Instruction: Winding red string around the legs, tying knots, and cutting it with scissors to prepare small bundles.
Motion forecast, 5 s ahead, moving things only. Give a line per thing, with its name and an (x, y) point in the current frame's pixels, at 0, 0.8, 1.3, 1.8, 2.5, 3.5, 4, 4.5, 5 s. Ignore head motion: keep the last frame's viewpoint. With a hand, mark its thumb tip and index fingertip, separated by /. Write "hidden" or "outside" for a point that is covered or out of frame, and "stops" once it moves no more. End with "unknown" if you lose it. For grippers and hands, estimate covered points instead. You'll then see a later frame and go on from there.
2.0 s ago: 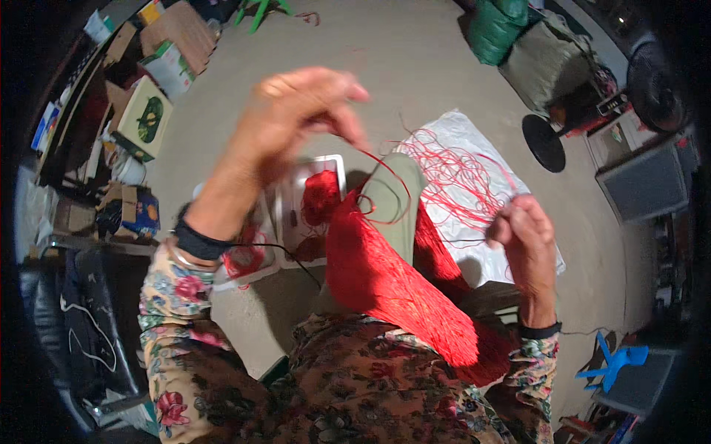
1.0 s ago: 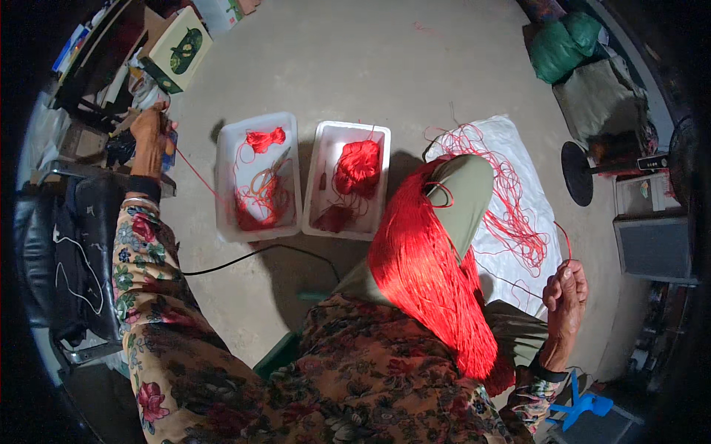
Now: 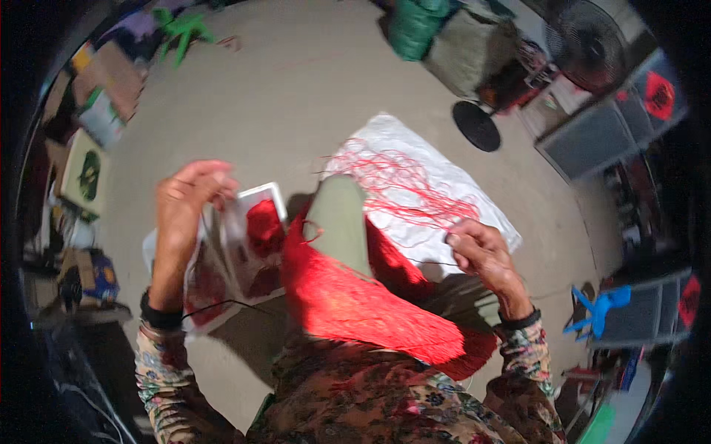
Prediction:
thin red string: (227, 239) (464, 234) (493, 222) (502, 220) (510, 214) (514, 211) (514, 214) (510, 214) (502, 220)
left hand: (219, 177)/(227, 172) (438, 223)/(438, 222) (492, 219)/(489, 226) (497, 212)/(493, 226) (508, 208)/(508, 222) (515, 211)/(524, 218) (515, 215)/(520, 228) (507, 209)/(512, 220) (504, 224)/(495, 236)
right hand: (453, 238)/(450, 243) (490, 259)/(482, 262) (498, 228)/(488, 236) (512, 224)/(504, 230) (515, 220)/(504, 224) (516, 216)/(505, 212) (517, 215)/(507, 217) (516, 218)/(504, 219) (505, 227)/(499, 229)

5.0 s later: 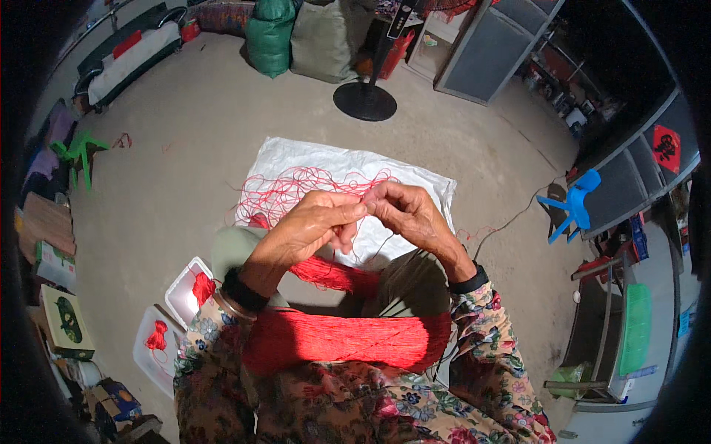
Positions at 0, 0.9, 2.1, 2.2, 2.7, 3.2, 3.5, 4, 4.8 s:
thin red string: (364, 200) (355, 208) (333, 198) (334, 198) (325, 204) (327, 213) (338, 228) (350, 231) (331, 183)
left hand: (363, 205)/(366, 220) (347, 190)/(363, 196) (311, 143)/(353, 156) (308, 141)/(352, 154) (300, 158)/(347, 170) (320, 179)/(349, 185) (343, 215)/(351, 218) (353, 255)/(370, 234) (306, 146)/(345, 139)
right hand: (372, 205)/(370, 209) (365, 218)/(362, 220) (359, 219)/(352, 225) (359, 220)/(351, 226) (365, 227)/(362, 233) (362, 228)/(361, 237) (357, 226)/(358, 233) (372, 201)/(367, 207) (355, 227)/(351, 239)

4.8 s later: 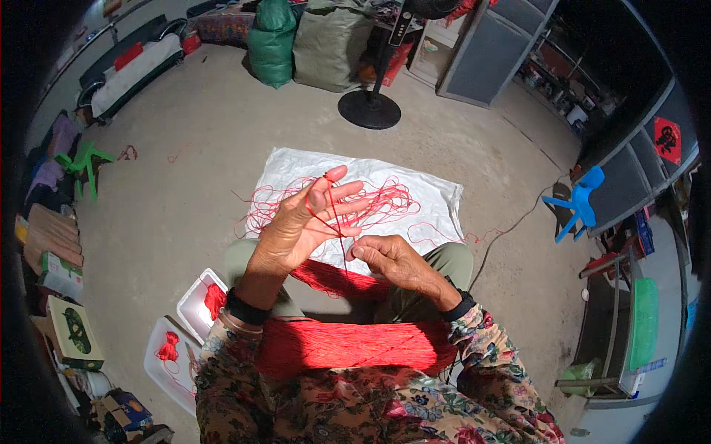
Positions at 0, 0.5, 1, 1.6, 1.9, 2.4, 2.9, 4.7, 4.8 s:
thin red string: (334, 213) (335, 231) (328, 224) (400, 238) (413, 214) (316, 234) (355, 230) (325, 217) (324, 215)
left hand: (309, 188)/(346, 169) (344, 243)/(348, 224) (308, 237)/(344, 188) (351, 283)/(359, 253) (290, 208)/(307, 206) (310, 221)/(337, 232) (310, 217)/(325, 224) (285, 212)/(340, 180) (280, 209)/(337, 176)
right hand: (359, 251)/(356, 261) (360, 255)/(361, 253) (362, 251)/(358, 259) (482, 163)/(467, 165) (550, 195)/(534, 190) (396, 217)/(384, 197) (415, 216)/(404, 225) (366, 220)/(361, 228) (365, 221)/(359, 229)

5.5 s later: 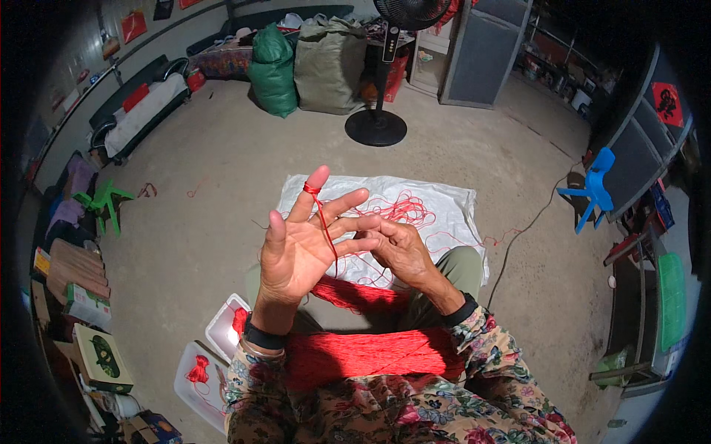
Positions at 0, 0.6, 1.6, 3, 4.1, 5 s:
thin red string: (322, 216) (329, 211) (329, 187) (307, 187) (377, 257) (346, 257)
left hand: (265, 209)/(328, 168) (305, 216)/(340, 193) (273, 189)/(317, 126) (361, 221)/(299, 157) (393, 317)/(356, 219) (396, 329)/(332, 207)
right hand: (367, 233)/(357, 239) (385, 222)/(378, 227) (352, 236)/(347, 241) (369, 313)/(370, 308) (414, 206)/(412, 200) (398, 196)/(396, 193)

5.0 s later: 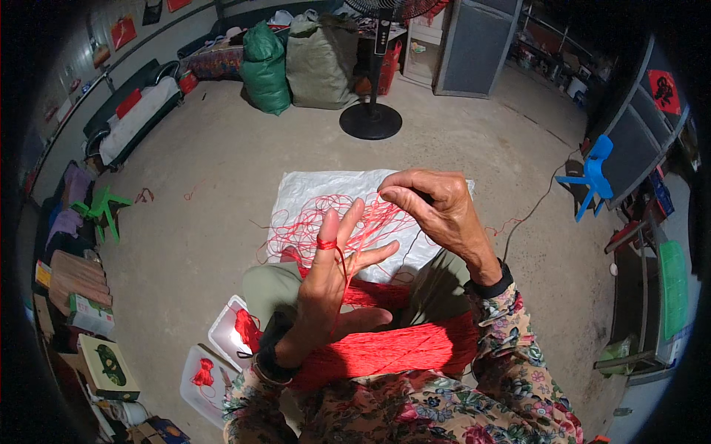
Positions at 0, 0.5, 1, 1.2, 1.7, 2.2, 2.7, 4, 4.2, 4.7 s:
thin red string: (340, 258) (365, 252) (372, 287) (371, 258) (297, 211) (371, 286) (256, 227) (342, 275) (332, 284) (254, 233)
left hand: (394, 329)/(322, 207) (395, 304)/(390, 253) (402, 332)/(422, 286) (397, 299)/(383, 196) (345, 203)/(307, 142) (403, 352)/(417, 276) (307, 189)/(269, 135) (393, 317)/(382, 240) (395, 319)/(384, 240) (285, 195)/(279, 174)
right hand: (390, 192)/(388, 189) (395, 179)/(392, 172) (358, 202)/(355, 201) (327, 251)/(323, 251) (338, 319)/(328, 315) (365, 181)/(362, 184) (340, 320)/(329, 315) (369, 188)/(365, 188) (349, 213)/(346, 217) (459, 161)/(455, 163)

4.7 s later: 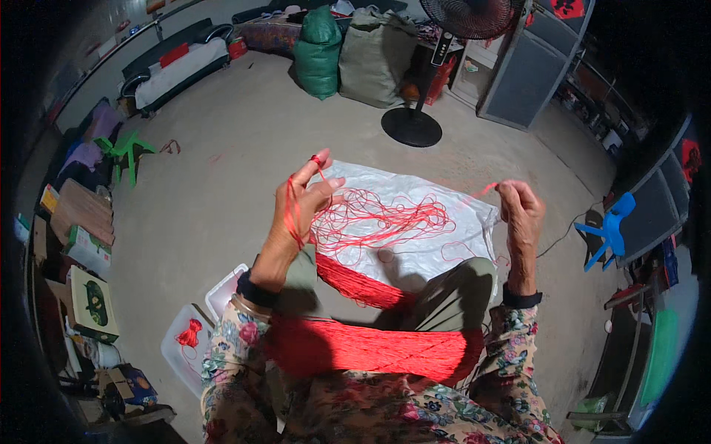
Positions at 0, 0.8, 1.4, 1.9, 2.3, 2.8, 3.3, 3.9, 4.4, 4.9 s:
thin red string: (293, 208) (289, 204) (284, 203) (342, 207) (369, 161) (326, 202) (366, 217) (380, 239) (353, 220) (363, 214)
left hand: (336, 178)/(330, 156) (291, 198)/(301, 201) (289, 191)/(298, 198) (374, 240)/(383, 253) (312, 195)/(324, 196) (309, 196)/(324, 204) (363, 218)/(370, 224) (374, 245)/(392, 262) (313, 202)/(380, 187) (365, 254)/(383, 208)
right hand: (504, 186)/(499, 188) (542, 225)/(537, 229) (498, 243)/(505, 228) (381, 240)/(371, 242) (438, 192)/(425, 199) (456, 209)/(460, 198) (392, 237)/(374, 235) (397, 221)/(387, 232) (385, 239)/(372, 240) (381, 268)/(383, 268)

